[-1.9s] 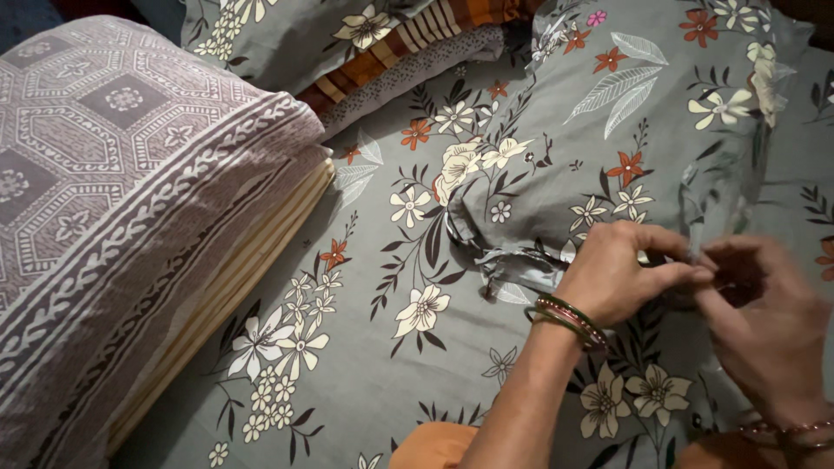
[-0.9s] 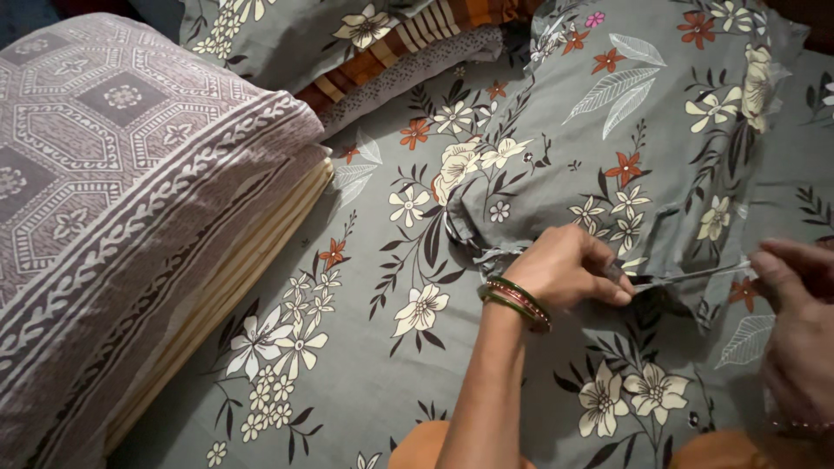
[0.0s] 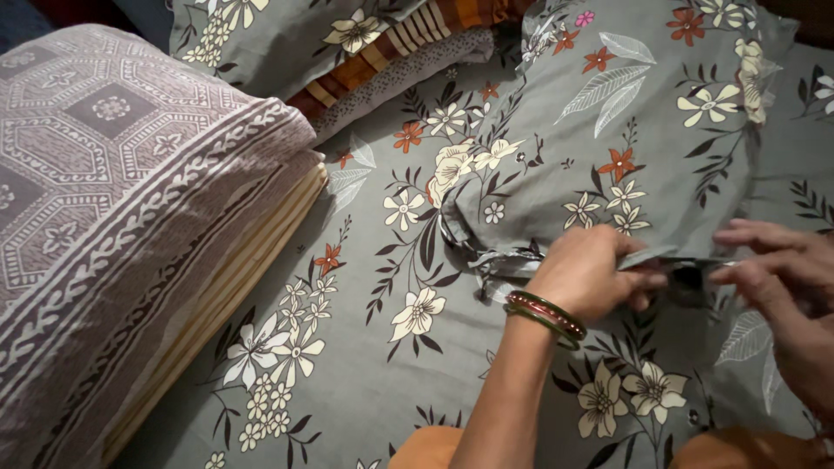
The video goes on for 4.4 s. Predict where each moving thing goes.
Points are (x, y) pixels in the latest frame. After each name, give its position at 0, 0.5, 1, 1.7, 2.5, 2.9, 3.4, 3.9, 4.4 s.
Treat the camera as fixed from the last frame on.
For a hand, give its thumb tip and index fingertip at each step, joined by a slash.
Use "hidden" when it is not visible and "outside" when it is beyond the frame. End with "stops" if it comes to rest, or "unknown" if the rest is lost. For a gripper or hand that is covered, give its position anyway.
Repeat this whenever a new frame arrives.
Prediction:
left hand: (661, 283)/(655, 277) (688, 243)/(686, 258) (692, 219)/(693, 250) (644, 222)/(628, 243) (689, 217)/(696, 246) (696, 238)/(707, 232) (687, 251)/(691, 240) (700, 263)/(694, 256) (674, 247)/(661, 237)
right hand: (744, 264)/(725, 275) (758, 248)/(722, 249) (700, 265)/(691, 257) (713, 262)/(700, 247) (717, 257)/(701, 248) (720, 258)/(705, 245) (702, 264)/(689, 254) (708, 268)/(702, 255) (689, 273)/(685, 260)

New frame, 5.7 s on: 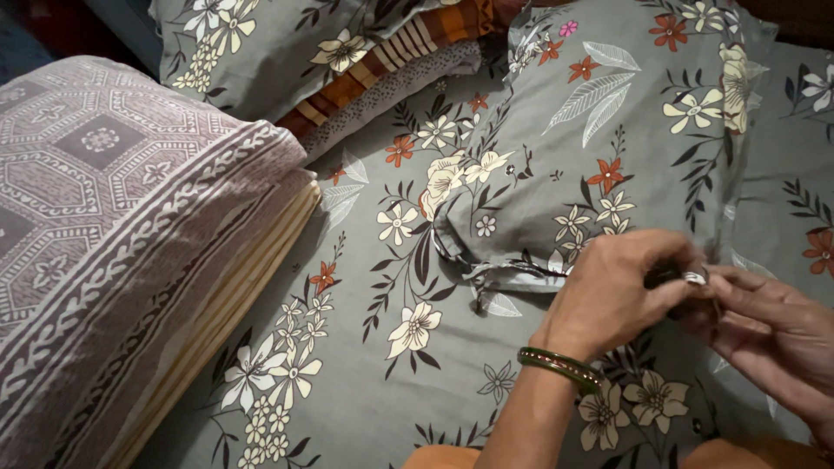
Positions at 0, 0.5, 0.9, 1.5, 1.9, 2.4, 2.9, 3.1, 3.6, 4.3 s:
grey floral pillow: (603, 150) (612, 154) (618, 155) (621, 155) (622, 151) (609, 159) (603, 190) (595, 177) (628, 191) (719, 238)
left hand: (708, 286)/(686, 271) (679, 311)/(652, 288) (658, 329)/(631, 305) (666, 338)/(630, 318) (562, 224)/(534, 222) (557, 227)/(519, 241) (500, 224)/(452, 193) (485, 227)/(446, 193) (449, 182)/(435, 192) (658, 226)/(607, 165)
right hand: (726, 280)/(694, 277) (747, 271)/(739, 268) (762, 265)/(766, 259) (755, 269)/(761, 265) (688, 270)/(722, 234) (671, 290)/(677, 276) unknown

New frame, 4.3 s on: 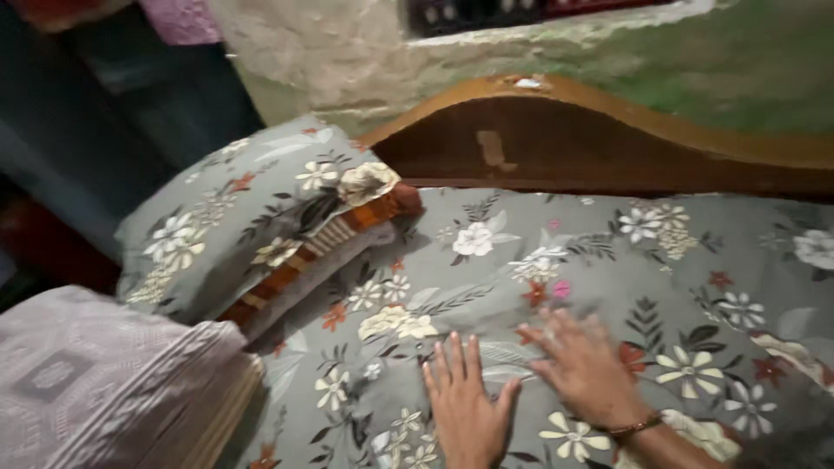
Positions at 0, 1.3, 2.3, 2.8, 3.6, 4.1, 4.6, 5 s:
grey floral pillow: (560, 384) (575, 380) (541, 358) (541, 358) (541, 358) (541, 358) (516, 361) (426, 394)
left hand: (517, 378)/(470, 331) (422, 337)/(377, 316) (491, 355)/(449, 321) (492, 348)/(444, 315) (529, 357)/(498, 318) (443, 357)/(398, 341) (401, 366)/(376, 378) (259, 455)/(248, 453)
right hand: (532, 362)/(524, 318) (645, 292)/(655, 278) (561, 339)/(558, 305) (596, 333)/(606, 295) (536, 366)/(529, 327) (640, 329)/(652, 297) (632, 323)/(662, 294) (565, 303)/(568, 257)

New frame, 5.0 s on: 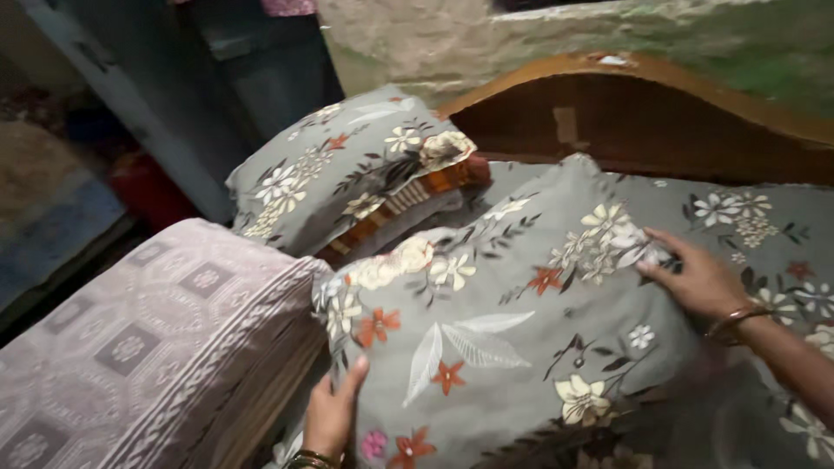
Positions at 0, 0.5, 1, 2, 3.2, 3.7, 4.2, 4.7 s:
grey floral pillow: (511, 326) (472, 359) (473, 344) (153, 301) (134, 376) stops
left hand: (363, 362)/(348, 363) (400, 384)/(357, 363) (375, 381)/(349, 372) outside (43, 376)/outside (82, 374)/(1, 371) (80, 377)/outside outside
right hand: (642, 267)/(648, 226) (517, 332)/(512, 302) (564, 304)/(571, 276) (272, 169)/(262, 128) (165, 258)/(152, 228) (177, 306)/(154, 270) (188, 299)/(167, 266) (180, 267)/(171, 239)

